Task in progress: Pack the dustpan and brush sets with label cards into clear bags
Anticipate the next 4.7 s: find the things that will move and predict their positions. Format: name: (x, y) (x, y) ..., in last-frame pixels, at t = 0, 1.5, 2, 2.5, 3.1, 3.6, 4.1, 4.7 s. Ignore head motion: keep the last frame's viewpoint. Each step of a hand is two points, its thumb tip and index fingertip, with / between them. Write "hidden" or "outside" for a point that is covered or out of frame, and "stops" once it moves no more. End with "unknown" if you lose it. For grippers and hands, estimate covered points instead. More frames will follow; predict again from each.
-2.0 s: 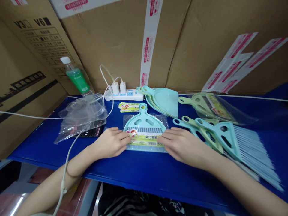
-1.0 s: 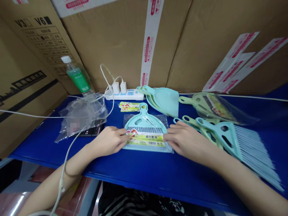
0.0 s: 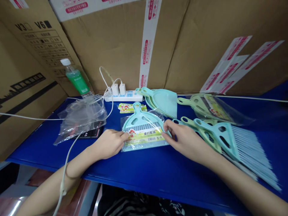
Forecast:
bagged blue dustpan and brush set: (143, 129) hidden hidden (211, 104) (214, 103) (215, 107) stops
light blue hand brush: (235, 142) (235, 142) (235, 142) (235, 142) (235, 142) (235, 142) (235, 143) (231, 130)
left hand: (122, 139)/(126, 141) (132, 153)/(141, 150) (132, 152)/(140, 150) (132, 152)/(139, 149) (132, 148)/(138, 145) (134, 136)/(142, 128) (155, 123)/(163, 114) (164, 110)/(161, 112)

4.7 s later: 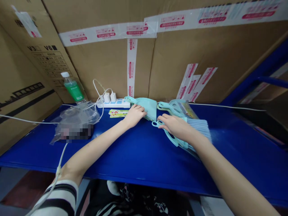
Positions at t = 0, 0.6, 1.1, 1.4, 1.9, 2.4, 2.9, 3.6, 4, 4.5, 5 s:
light blue dustpan: (146, 107) (135, 127) (132, 147) (133, 148) (134, 149) (134, 148) (134, 149) (137, 151) stops
light blue hand brush: (188, 128) (178, 136) (153, 137) (140, 148) (134, 149) (133, 148) (131, 150) stops
left hand: (145, 115)/(143, 116) (131, 141)/(133, 142) (128, 168)/(131, 163) (112, 130)/(113, 134) (112, 126)/(115, 132) (115, 128)/(118, 133) (115, 134)/(117, 137) (117, 139)/(119, 141) (117, 140)/(120, 141) (117, 142)/(120, 141) (117, 143)/(119, 142)
right hand: (159, 125)/(158, 124) (148, 129)/(149, 127) (126, 140)/(129, 137) (116, 143)/(118, 139) (116, 142)/(116, 132) (128, 149)/(125, 132) (130, 149)/(125, 131) (129, 152)/(123, 133) (127, 157)/(121, 137) (126, 157)/(119, 139) (126, 158)/(118, 138)

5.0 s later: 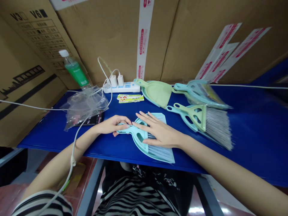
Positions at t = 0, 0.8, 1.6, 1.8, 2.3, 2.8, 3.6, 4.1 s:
light blue dustpan: (151, 136) (150, 135) (146, 138) stops
yellow-green label card: (130, 98) (130, 98) (130, 98) (127, 99) (127, 99) (140, 110) (157, 128) (158, 132)
left hand: (130, 128)/(131, 128) (129, 129)/(128, 129) stops
right hand: (141, 143)/(131, 123) (143, 139)/(133, 122) (133, 103)/(131, 102) (133, 102)/(133, 105) (133, 102)/(131, 104) (143, 106)/(144, 109) (157, 123)/(157, 126) (155, 132)/(157, 127)

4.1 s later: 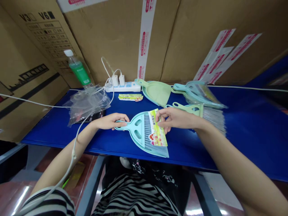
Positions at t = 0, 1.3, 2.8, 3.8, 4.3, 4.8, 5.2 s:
light blue dustpan: (147, 133) (147, 132) (149, 130) (164, 123) (159, 123) (154, 123) (155, 123)
light blue hand brush: (145, 132) (145, 132) (146, 129) (161, 122) (156, 122) (153, 122) (153, 122)
yellow-green label card: (158, 128) (156, 133) (158, 131) (178, 122) (173, 123) (168, 123) (169, 123)
clear plastic bag: hidden hidden (86, 103) (113, 111) (116, 113) stops
left hand: (130, 126)/(128, 126) (129, 125)/(128, 126) (104, 106)/(108, 105) (127, 132)/(130, 136) (125, 121)/(125, 120) (118, 123)/(120, 121) (120, 121)/(122, 120)
right hand: (155, 128)/(157, 123) (156, 120)/(162, 120) (154, 110)/(156, 115) (166, 102)/(172, 108) (163, 102)/(170, 108) stops

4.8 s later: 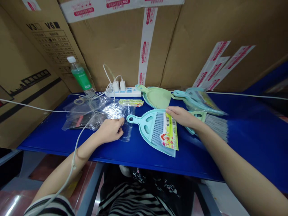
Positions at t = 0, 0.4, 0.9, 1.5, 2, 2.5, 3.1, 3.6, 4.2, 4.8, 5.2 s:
light blue dustpan: (156, 130) (157, 130) (154, 132) (151, 130) (151, 132) (148, 135) (144, 133) (144, 128) (140, 127) (142, 130) (141, 129)
light blue hand brush: (154, 128) (155, 128) (152, 130) (150, 129) (149, 131) (146, 133) (142, 131) (142, 127) (138, 125) stops
yellow-green label card: (170, 131) (171, 131) (170, 134) (167, 133) (167, 134) (156, 135) (153, 133) (152, 127) (149, 125) (150, 130) (150, 129)
clear plastic bag: (114, 118) (117, 119) (121, 121) (128, 125) (132, 130) (138, 134) (135, 132) (137, 129) (145, 131) stops
left hand: (119, 129)/(121, 127) (121, 128)/(124, 126) (128, 130)/(128, 130) (113, 115)/(115, 116) (120, 119)/(122, 121) (119, 120)/(119, 126) (117, 119)/(115, 126) (116, 119)/(114, 126) (110, 118)/(113, 124) (115, 116)/(117, 117) (113, 116)/(117, 117)
right hand: (163, 110)/(169, 116) (164, 110)/(171, 116) (162, 110)/(169, 117) (160, 111)/(167, 117) (159, 113)/(166, 119) (158, 114)/(159, 118) (158, 116)/(159, 121) (157, 116)/(152, 113) (162, 117)/(156, 112) (162, 125)/(161, 119) (163, 122)/(163, 118)

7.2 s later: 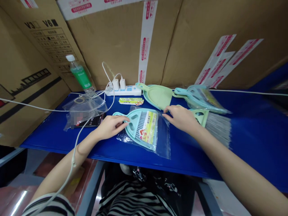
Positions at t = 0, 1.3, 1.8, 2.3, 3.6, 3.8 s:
light blue hand brush: (139, 125) (143, 122) (143, 122) (143, 122) (146, 124) (146, 124)
yellow-green label card: (149, 127) (147, 130) (145, 131) (144, 131) (145, 134) (145, 134)
left hand: (127, 124)/(129, 122) (123, 128)/(126, 134) (121, 120)/(125, 122) (125, 122)/(128, 121) (124, 150)/(126, 154) (123, 143)/(124, 147)
right hand: (165, 114)/(164, 115) (168, 127)/(163, 122) (169, 139)/(172, 136) (160, 122)/(163, 122) (158, 142)/(164, 138) (156, 144)/(160, 140)

